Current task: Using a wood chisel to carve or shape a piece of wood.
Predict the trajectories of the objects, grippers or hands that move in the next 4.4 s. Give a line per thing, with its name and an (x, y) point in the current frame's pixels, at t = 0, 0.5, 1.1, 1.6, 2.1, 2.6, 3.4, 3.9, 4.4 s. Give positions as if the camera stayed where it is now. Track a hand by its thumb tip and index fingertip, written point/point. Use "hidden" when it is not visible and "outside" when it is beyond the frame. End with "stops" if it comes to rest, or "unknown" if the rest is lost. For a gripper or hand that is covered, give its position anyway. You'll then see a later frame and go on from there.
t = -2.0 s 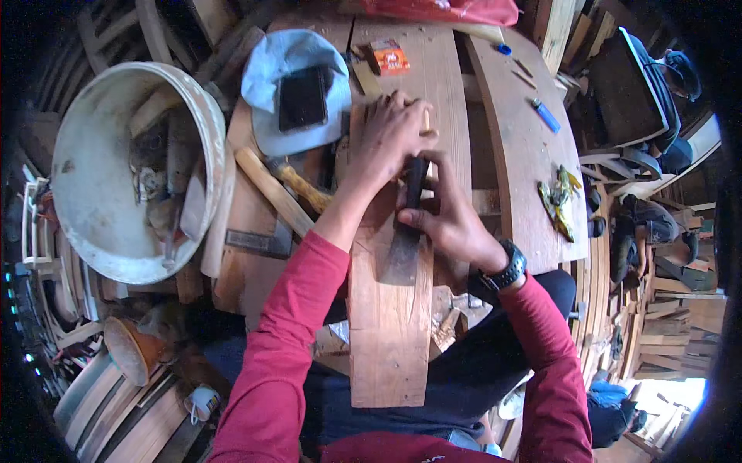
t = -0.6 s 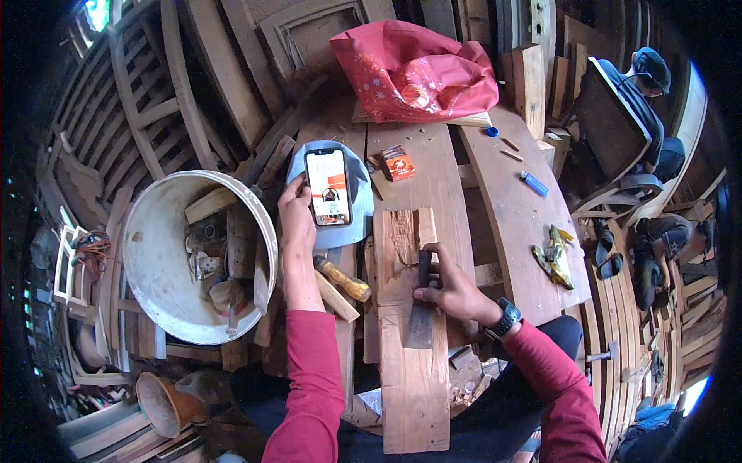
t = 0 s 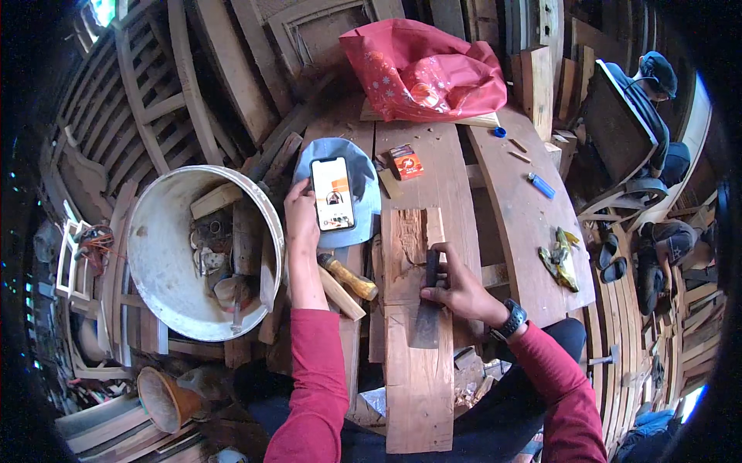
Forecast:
dark flat metal chisel blade: (429, 301) (428, 301) (427, 302) (428, 302) (428, 302) (428, 303) (429, 302) (428, 301) (441, 287)
left hand: (314, 188)/(312, 170) (333, 207)/(316, 180) (324, 191)/(314, 186) (308, 177)/(317, 181) (308, 178)/(321, 184) (307, 178)/(317, 182) (329, 179)/(319, 188) (446, 202)/(439, 192) (442, 208)/(444, 201)
right hand: (423, 288)/(429, 248) (421, 290)/(430, 248) (422, 289)/(428, 247) (420, 290)/(429, 249) (422, 290)/(430, 248) (422, 289)/(430, 246) (424, 289)/(431, 247) (421, 289)/(429, 247) (435, 278)/(443, 235)

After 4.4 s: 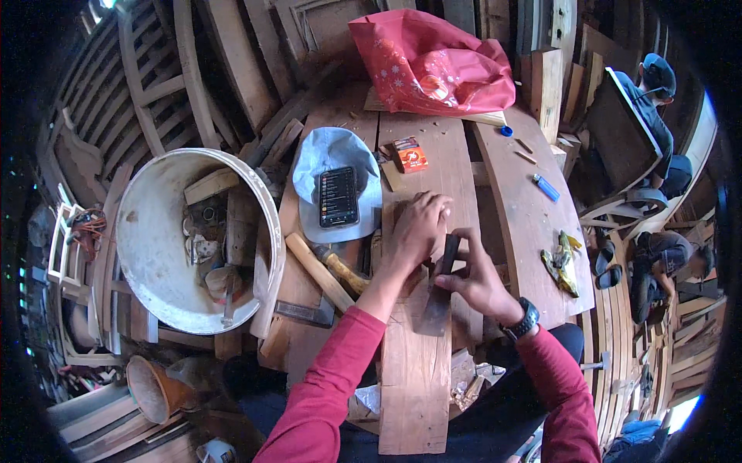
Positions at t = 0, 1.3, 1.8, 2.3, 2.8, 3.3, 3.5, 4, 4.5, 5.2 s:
dark flat metal chisel blade: (442, 287) (442, 275) (441, 271) (432, 299) (461, 268) (464, 262) (463, 262) (465, 268) (463, 270) (456, 263)
left hand: (446, 205)/(448, 198) (447, 206)/(445, 203) (449, 204)/(447, 200) (447, 208)/(447, 204) (447, 206)/(446, 204) (446, 208)/(446, 204) (446, 210)/(446, 206) (451, 214)/(452, 210) stops
right hand: (435, 277)/(446, 233) (439, 268)/(458, 222) (435, 264)/(453, 215) (426, 293)/(430, 240) (456, 261)/(471, 213) (461, 248)/(479, 210) (459, 247)/(475, 210) (463, 253)/(475, 215) (459, 257)/(472, 219) (452, 250)/(467, 207)

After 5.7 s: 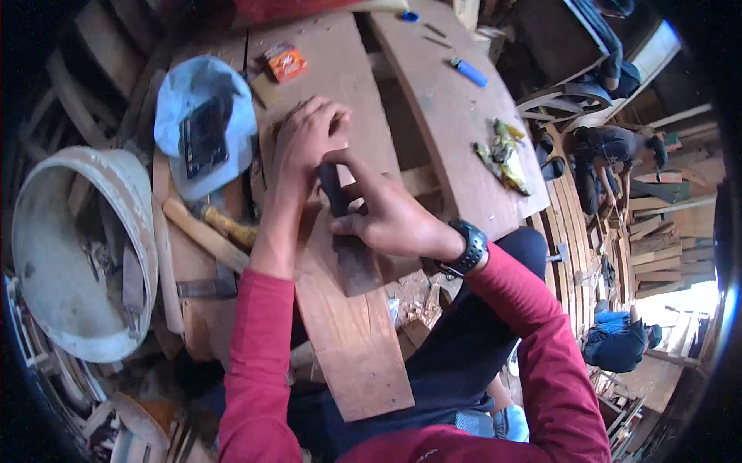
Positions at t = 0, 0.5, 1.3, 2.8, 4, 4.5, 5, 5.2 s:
dark flat metal chisel blade: (345, 229) (354, 201) (341, 257) (339, 263) (338, 257) (347, 210) (340, 247) (347, 252)
right hand: (338, 221)/(325, 158) (347, 188)/(356, 127) (344, 240)/(325, 186) (341, 253)/(320, 195) (342, 241)/(328, 180) (346, 218)/(338, 153) (344, 235)/(328, 168) (345, 238)/(327, 171)

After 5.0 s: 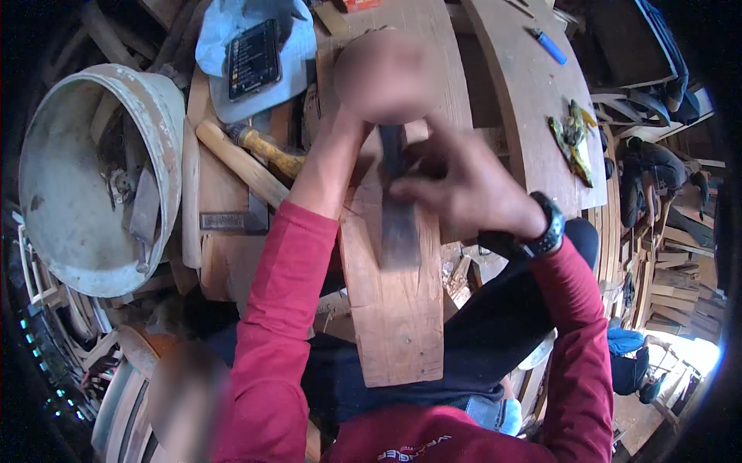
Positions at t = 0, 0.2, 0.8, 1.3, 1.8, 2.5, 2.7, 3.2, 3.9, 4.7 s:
dark flat metal chisel blade: (398, 194) (405, 201) (406, 195) (418, 153) (395, 193) (404, 167) (392, 209) (415, 146) (411, 159) (391, 196)
right hand: (405, 182)/(398, 106) (406, 186)/(397, 110) (405, 191)/(399, 121) (415, 156)/(421, 84) (402, 176)/(393, 101) (412, 159)/(414, 88) (402, 183)/(395, 114) (414, 146)/(422, 70) (407, 159)/(413, 85) (403, 177)/(398, 104)

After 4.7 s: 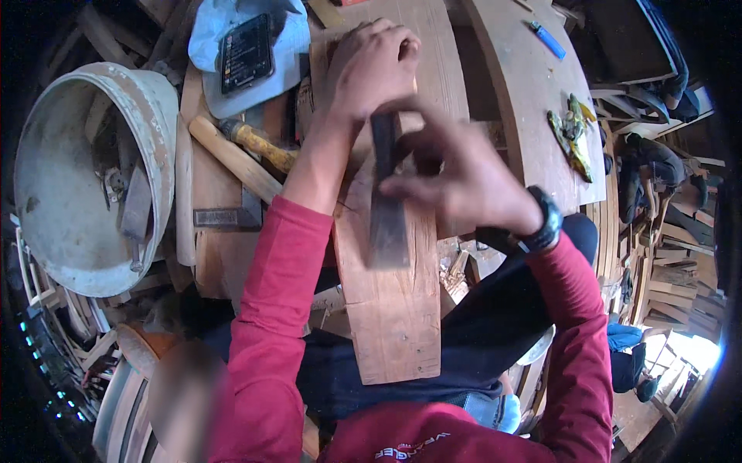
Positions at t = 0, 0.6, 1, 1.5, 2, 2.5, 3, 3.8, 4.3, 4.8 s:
dark flat metal chisel blade: (387, 191) (392, 189) (400, 173) (399, 177) (405, 170) (400, 194) (416, 159) (398, 183) (396, 203) (416, 166)
right hand: (400, 171)/(394, 97) (399, 172)/(400, 97) (412, 155)/(414, 90) (401, 171)/(401, 103) (413, 161)/(415, 93) (411, 179)/(407, 116) (416, 155)/(410, 87) (415, 160)/(399, 93) (405, 185)/(385, 121) (423, 163)/(414, 101)

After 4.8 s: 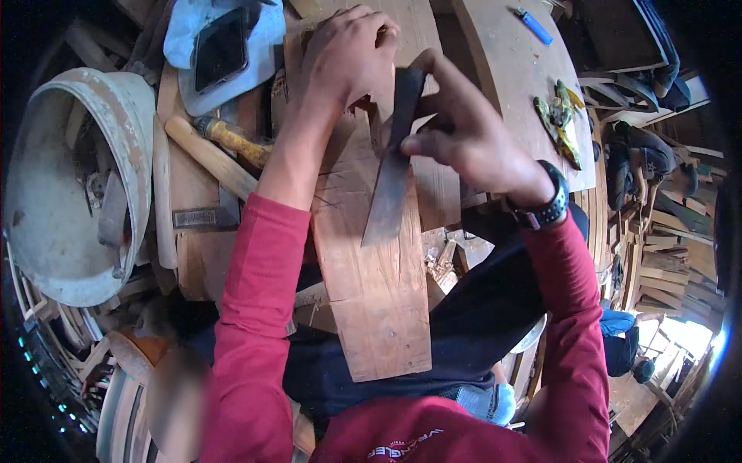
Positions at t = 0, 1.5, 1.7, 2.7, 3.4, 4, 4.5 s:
dark flat metal chisel blade: (394, 156) (377, 210) (390, 187) (406, 222) (381, 218) (412, 217) (390, 273)
right hand: (401, 153)/(390, 89) (391, 183)/(380, 132) (392, 187)/(383, 124) (410, 219)/(400, 174) (394, 206)/(385, 151) (420, 220)/(413, 176) (406, 262)/(397, 218)

